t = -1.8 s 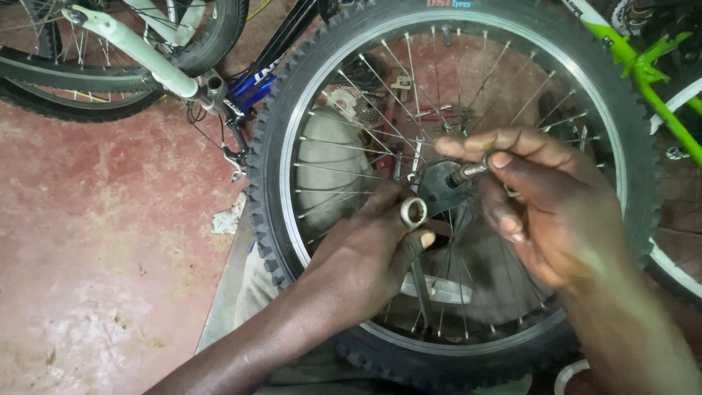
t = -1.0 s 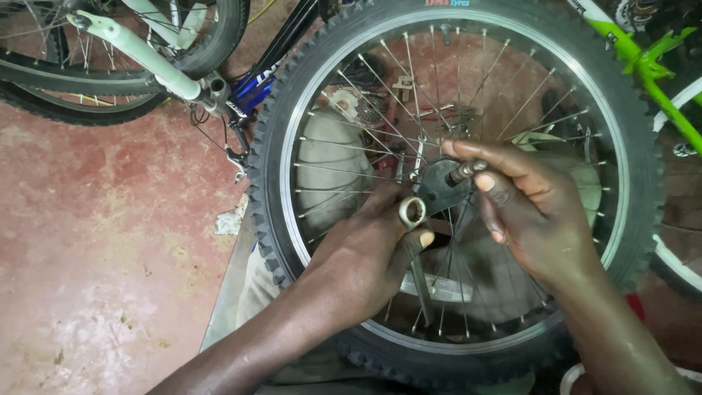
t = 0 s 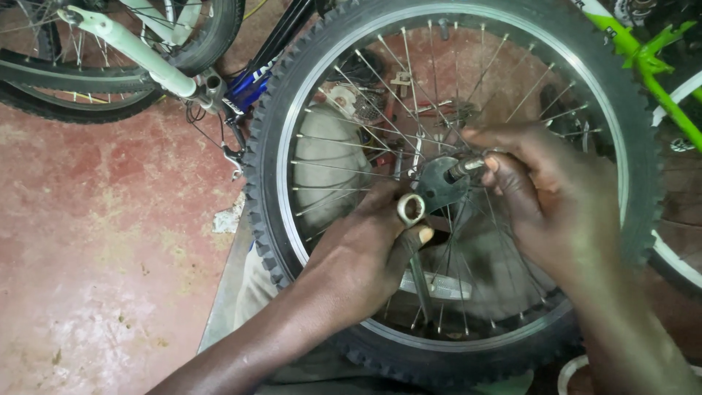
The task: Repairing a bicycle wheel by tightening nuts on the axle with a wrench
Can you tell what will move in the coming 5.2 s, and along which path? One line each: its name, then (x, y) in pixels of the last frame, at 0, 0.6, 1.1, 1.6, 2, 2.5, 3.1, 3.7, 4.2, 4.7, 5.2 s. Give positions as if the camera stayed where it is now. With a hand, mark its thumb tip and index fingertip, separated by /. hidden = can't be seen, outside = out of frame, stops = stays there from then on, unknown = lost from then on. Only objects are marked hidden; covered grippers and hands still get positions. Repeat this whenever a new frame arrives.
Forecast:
silver socket wrench: (416, 261) (415, 261) (415, 259) (414, 258) (416, 258) (417, 252) (417, 251) (421, 249) (431, 245) (436, 241) (439, 241)
small metal axle nut: (486, 161) (476, 164) (470, 162) (468, 162) (477, 160) (483, 159) (485, 161) (484, 161) (490, 162) (491, 161) (484, 163)
left hand: (425, 238)/(428, 216) (426, 234)/(430, 221) (426, 233)/(426, 217) (425, 233)/(422, 210) (426, 230)/(435, 221) (429, 223)/(435, 219) (432, 219)/(429, 219) (438, 215)/(440, 200) (442, 212)/(448, 181) (449, 211)/(442, 222) (453, 209)/(451, 203)
right hand: (490, 158)/(479, 135) (484, 175)/(487, 154) (465, 164)/(480, 149) (470, 163)/(469, 145) (487, 163)/(483, 148) (477, 176)/(488, 152) (470, 176)/(490, 156) (473, 172)/(485, 153) (469, 180)/(489, 149) (483, 174)/(480, 146) (468, 177)/(483, 155)

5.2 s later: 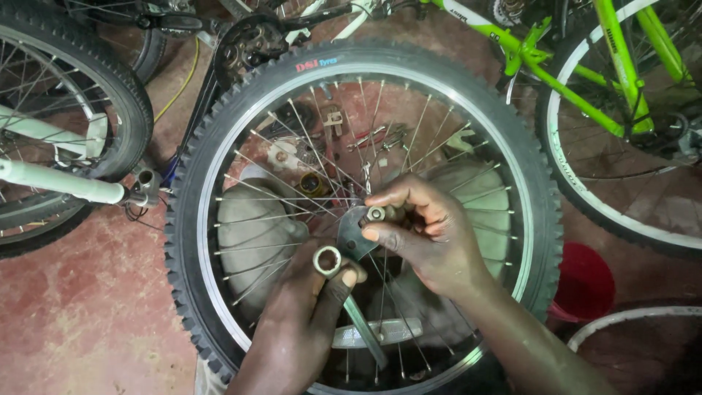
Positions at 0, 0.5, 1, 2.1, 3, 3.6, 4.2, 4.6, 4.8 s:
left hand: (352, 272)/(356, 260) (355, 272)/(358, 235) (353, 275)/(356, 231) (353, 272)/(359, 260) (357, 272)/(352, 230) (361, 270)/(362, 244) (361, 270)/(363, 241) (361, 270)/(362, 241) (360, 270)/(363, 234)
right hand: (365, 232)/(372, 207) (367, 232)/(361, 199) (361, 238)/(375, 209) (368, 231)/(371, 199) (375, 233)/(370, 187) (368, 237)/(364, 193) (367, 235)/(370, 183) (365, 233)/(379, 185) (378, 238)/(376, 175)

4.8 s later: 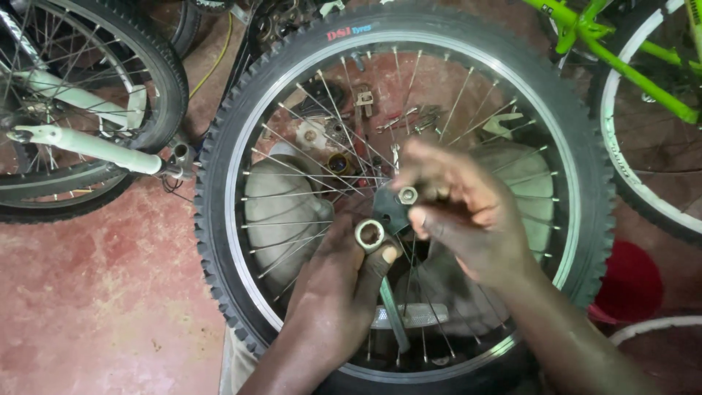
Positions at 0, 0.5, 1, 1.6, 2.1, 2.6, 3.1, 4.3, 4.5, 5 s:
left hand: (390, 249)/(395, 212) (391, 248)/(394, 223) (389, 252)/(389, 222) (390, 250)/(389, 214) (390, 253)/(390, 238) (390, 249)/(387, 225) (390, 251)/(390, 232) (388, 252)/(383, 224) (386, 250)/(389, 223) (389, 247)/(386, 215)
right hand: (411, 216)/(413, 149) (391, 213)/(429, 140) (400, 210)/(410, 160) (398, 211)/(407, 166) (389, 218)/(390, 182) (385, 210)/(399, 189) (393, 216)/(385, 182) (395, 209)/(390, 187) (383, 222)/(402, 172) (382, 202)/(411, 184)

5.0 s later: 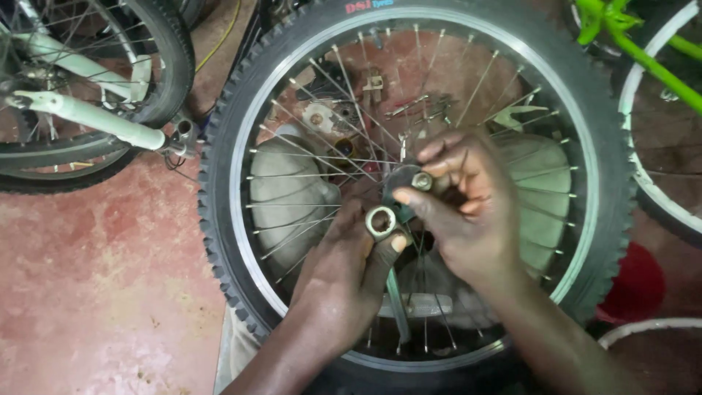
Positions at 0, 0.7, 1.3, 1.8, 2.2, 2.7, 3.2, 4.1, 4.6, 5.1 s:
left hand: (400, 237)/(398, 204) (398, 241)/(400, 215) (400, 241)/(399, 221) (398, 238)/(397, 222) (398, 242)/(395, 227) (399, 240)/(403, 211) (398, 242)/(393, 219) (392, 241)/(392, 226) (397, 239)/(396, 203) (398, 240)/(400, 207)
right hand: (396, 190)/(429, 172) (404, 208)/(422, 162) (408, 207)/(415, 158) (398, 200)/(427, 162) (414, 196)/(412, 175) (413, 207)/(414, 166) (395, 193)/(427, 179) (454, 191)/(468, 205) (441, 206)/(414, 174) (404, 207)/(427, 165)

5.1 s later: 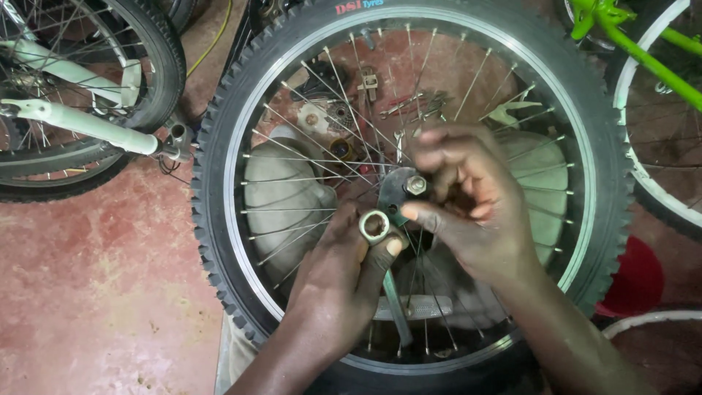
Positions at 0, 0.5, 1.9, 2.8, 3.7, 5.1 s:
left hand: (396, 243)/(398, 209) (394, 243)/(395, 214) (397, 241)/(392, 208) (394, 243)/(394, 215) (397, 242)/(394, 215) (393, 242)/(386, 225)
right hand: (402, 209)/(423, 165) (422, 200)/(450, 198) (400, 194)/(426, 183) (394, 193)/(434, 181) (400, 194)/(440, 186) (386, 190)/(429, 179)

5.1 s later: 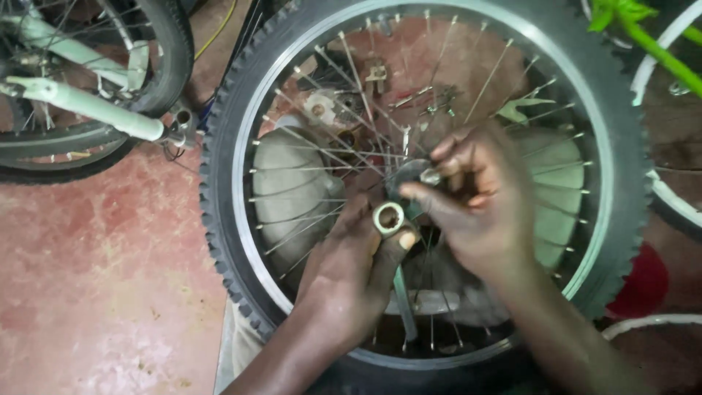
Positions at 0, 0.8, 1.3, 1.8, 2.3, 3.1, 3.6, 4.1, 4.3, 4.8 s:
right hand: (401, 184)/(447, 174) (421, 187)/(435, 175) (438, 187)/(430, 170) (412, 209)/(429, 151) (413, 191)/(451, 184) (418, 187)/(440, 177) (436, 206)/(440, 139) (475, 194)/(455, 196) (436, 193)/(422, 166) (430, 187)/(423, 170)

